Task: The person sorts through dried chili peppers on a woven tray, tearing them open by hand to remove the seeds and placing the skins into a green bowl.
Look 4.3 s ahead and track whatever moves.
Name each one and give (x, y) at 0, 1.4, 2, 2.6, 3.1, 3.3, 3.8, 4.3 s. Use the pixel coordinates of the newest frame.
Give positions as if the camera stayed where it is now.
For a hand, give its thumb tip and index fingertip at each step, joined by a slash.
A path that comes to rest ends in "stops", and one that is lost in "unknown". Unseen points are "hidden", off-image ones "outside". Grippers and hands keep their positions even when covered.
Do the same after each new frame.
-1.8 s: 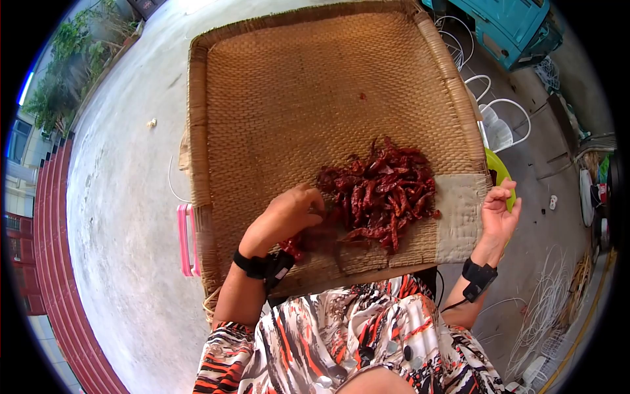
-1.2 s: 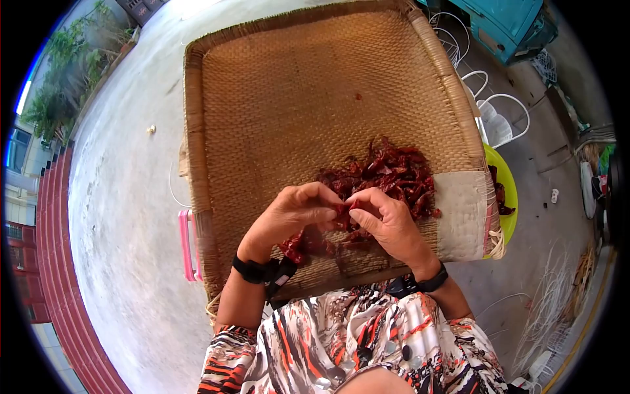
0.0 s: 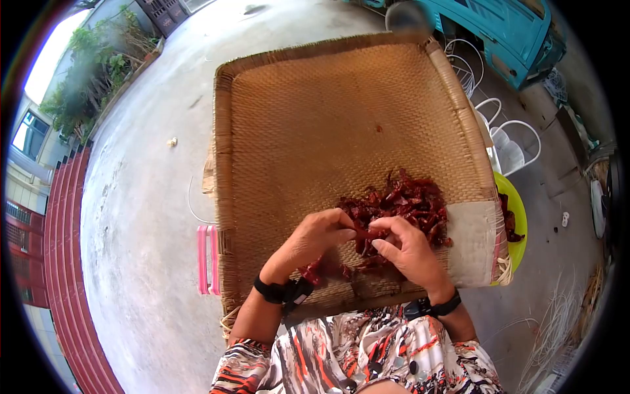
dried red chili pepper: hidden hidden hidden (356, 234) (357, 236) (360, 236) (480, 187) hidden
left hand: (352, 233)/(351, 231) (346, 232)/(349, 224) (355, 219)/(355, 218) (325, 272)/(326, 254) (347, 256)/(349, 247) (344, 244)/(349, 233) (321, 272)/(328, 246) (314, 281)/(311, 260)
right hand: (376, 243)/(376, 226) (416, 220)/(408, 214) (369, 242)/(365, 237) (523, 214)/(518, 201) (368, 248)/(365, 230) (366, 239)/(362, 231) (485, 205)/(478, 199) (511, 209)/(502, 197)

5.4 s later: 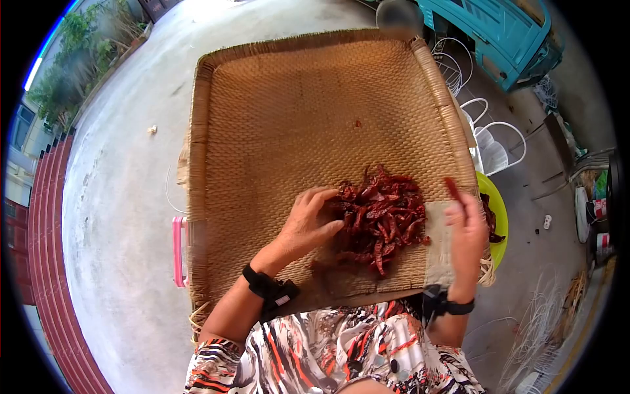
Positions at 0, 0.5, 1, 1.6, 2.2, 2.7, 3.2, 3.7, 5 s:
dried red chili pepper: hidden hidden hidden (348, 247) (345, 242) (500, 201) hidden hidden hidden
dried red chili pepper: hidden hidden hidden hidden hidden hidden (345, 235) (453, 194) hidden
left hand: (342, 226)/(333, 189) (335, 243)/(341, 211) (320, 233)/(321, 219) (326, 225)/(327, 219) (339, 253)/(337, 250) (317, 243)/(323, 226) (329, 242)/(326, 234) (322, 235)/(317, 217) (319, 219)/(323, 204)
right hand: (453, 206)/(453, 196) (402, 197)/(414, 172) (356, 250)/(350, 233) (362, 245)/(363, 240) (354, 237)/(352, 229) (504, 205)/(511, 198) (358, 241)/(360, 220) (461, 202)/(462, 194) (491, 205)/(491, 200)

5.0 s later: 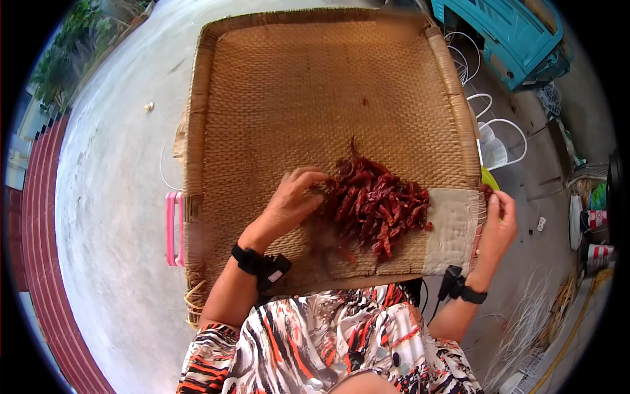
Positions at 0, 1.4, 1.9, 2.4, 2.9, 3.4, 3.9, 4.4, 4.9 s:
dried red chili pepper: hidden hidden hidden hidden (345, 196) (401, 179) hidden hidden hidden
dried red chili pepper: hidden hidden hidden hidden hidden hidden (332, 192) (337, 198) (382, 189)
left hand: (321, 198)/(326, 182) (326, 200)/(328, 196) (334, 205)/(335, 201) (335, 206)/(341, 198) (339, 205)/(343, 203) (329, 193)/(334, 196) (334, 199)/(338, 181) (341, 208)/(344, 190) (342, 209)/(343, 186)
right hand: (495, 197)/(495, 192) (458, 182)/(459, 176) (444, 177)/(449, 164) (371, 167)/(370, 159) (351, 189)/(351, 184) (412, 178)/(414, 174) (480, 186)/(488, 177) (344, 204)/(344, 183) (397, 196)/(394, 182)

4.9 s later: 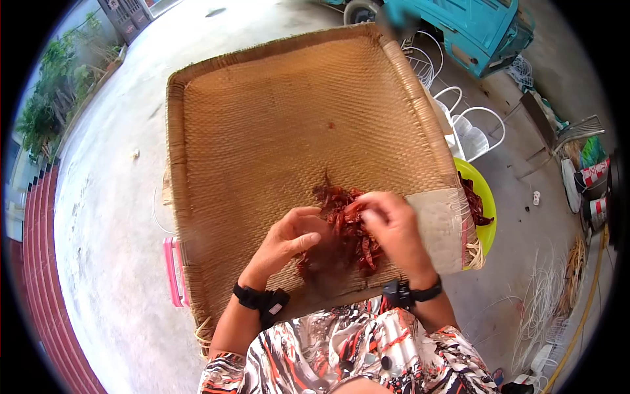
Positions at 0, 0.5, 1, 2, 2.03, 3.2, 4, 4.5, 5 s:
dried red chili pepper: hidden hidden hidden hidden hidden hidden (330, 240) (478, 182) hidden
left hand: (319, 234)/(318, 211) (313, 238)/(318, 220) (317, 240)/(321, 227) (319, 233)/(317, 229) (319, 233)/(317, 229) (328, 254)/(340, 234) (326, 242)/(329, 238) (325, 237)/(327, 235) (326, 237)/(327, 232)
right hand: (369, 212)/(363, 200) (490, 198)/(498, 187) (344, 238)/(338, 225) (332, 231)/(329, 219) (331, 233)/(329, 220) (350, 220)/(345, 204) (335, 238)/(332, 230) (486, 185)/(490, 177) (364, 222)/(360, 215)

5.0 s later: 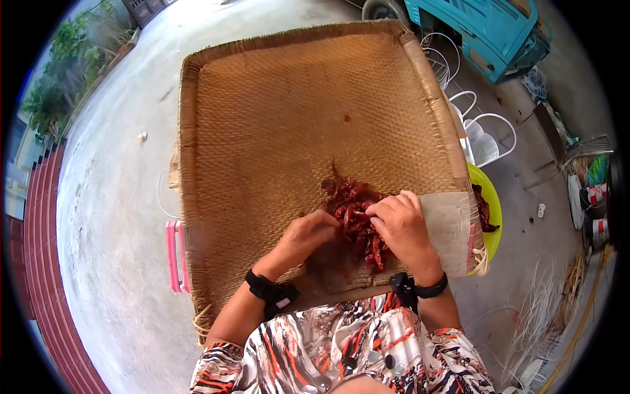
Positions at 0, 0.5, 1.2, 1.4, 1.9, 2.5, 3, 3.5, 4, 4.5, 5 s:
dried red chili pepper: hidden hidden hidden hidden (342, 206) (479, 178) hidden hidden hidden hidden hidden
dried red chili pepper: hidden hidden hidden hidden hidden hidden hidden hidden (340, 234) (460, 188) hidden
left hand: (335, 231)/(337, 226) (336, 231)/(336, 230) (338, 237)/(348, 207) (331, 229)/(337, 198) (324, 218)/(326, 187) (332, 231)/(339, 212) (334, 236)/(343, 219) (335, 228)/(336, 219) (336, 230)/(336, 239) (325, 225)/(327, 208) (318, 214)/(315, 207)
right hand: (375, 219)/(373, 211) (360, 229)/(359, 222) (485, 201)/(489, 193) (426, 204)/(429, 192) (358, 219)/(357, 208) (480, 196)/(480, 188) (402, 204)/(403, 191) (358, 205)/(360, 194) (342, 241)/(345, 230) (462, 194)/(465, 186) (436, 198)/(441, 183)

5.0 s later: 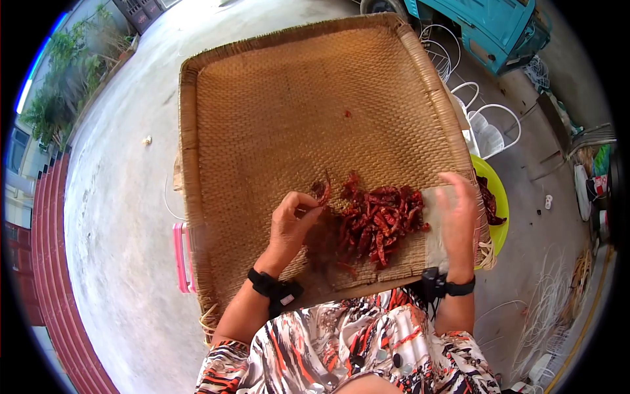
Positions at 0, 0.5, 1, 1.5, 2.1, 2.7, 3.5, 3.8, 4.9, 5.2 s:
dried red chili pepper: (325, 193) (345, 228) (488, 180) hidden hidden hidden hidden hidden hidden hidden
left hand: (320, 211)/(317, 204) (331, 229)/(327, 224) (319, 218)/(323, 200) (314, 212)/(311, 196) (311, 209)/(307, 200) (335, 230)/(331, 216) (324, 223)/(326, 209) (324, 224)/(326, 214) (330, 220)/(332, 216) (332, 224)/(334, 219)
right hand: (439, 191)/(444, 176) (357, 228)/(350, 216) (495, 192)/(495, 181) (419, 198)/(419, 185) (362, 221)/(358, 212) (349, 222)/(349, 209) (397, 195)/(399, 182) (387, 197)/(387, 188) (494, 189)/(498, 180) (385, 209)/(386, 196)

